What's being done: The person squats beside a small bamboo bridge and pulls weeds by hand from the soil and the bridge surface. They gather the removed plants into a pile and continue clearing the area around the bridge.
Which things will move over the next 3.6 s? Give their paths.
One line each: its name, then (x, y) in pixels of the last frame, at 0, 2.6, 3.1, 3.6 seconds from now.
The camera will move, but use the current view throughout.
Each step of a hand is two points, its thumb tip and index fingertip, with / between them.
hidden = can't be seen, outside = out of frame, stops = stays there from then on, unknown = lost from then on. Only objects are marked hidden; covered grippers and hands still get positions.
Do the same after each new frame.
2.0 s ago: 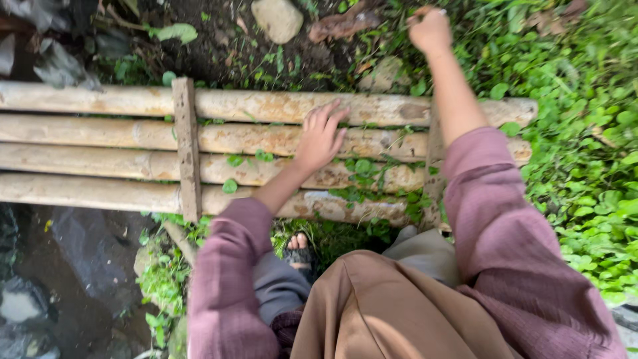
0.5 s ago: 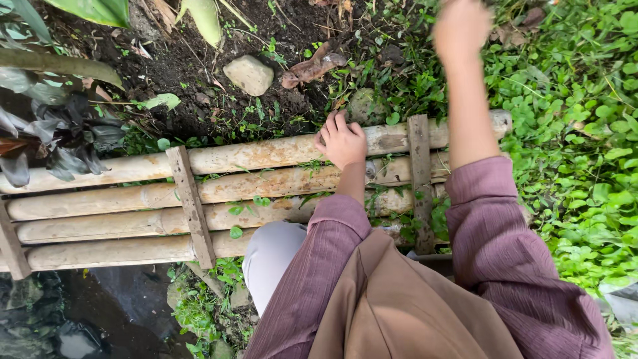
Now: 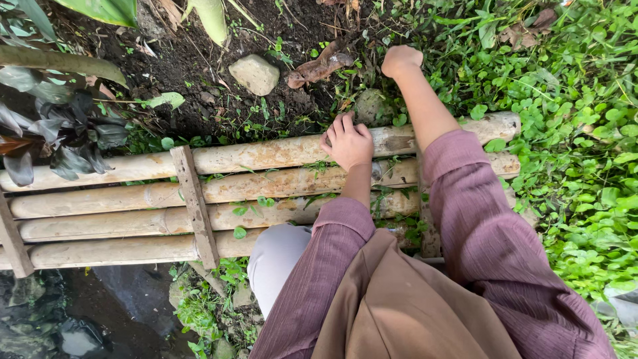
left hand: (353, 115)/(348, 103) (357, 121)/(353, 109) (359, 119)/(354, 112) (361, 120)/(359, 116)

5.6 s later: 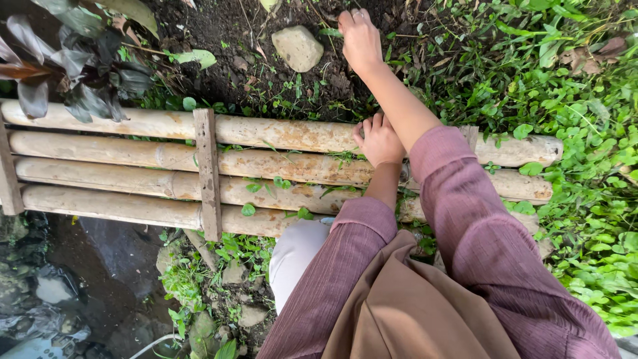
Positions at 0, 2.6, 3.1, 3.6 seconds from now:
left hand: (398, 113)/(389, 108) (386, 121)/(388, 123) stops

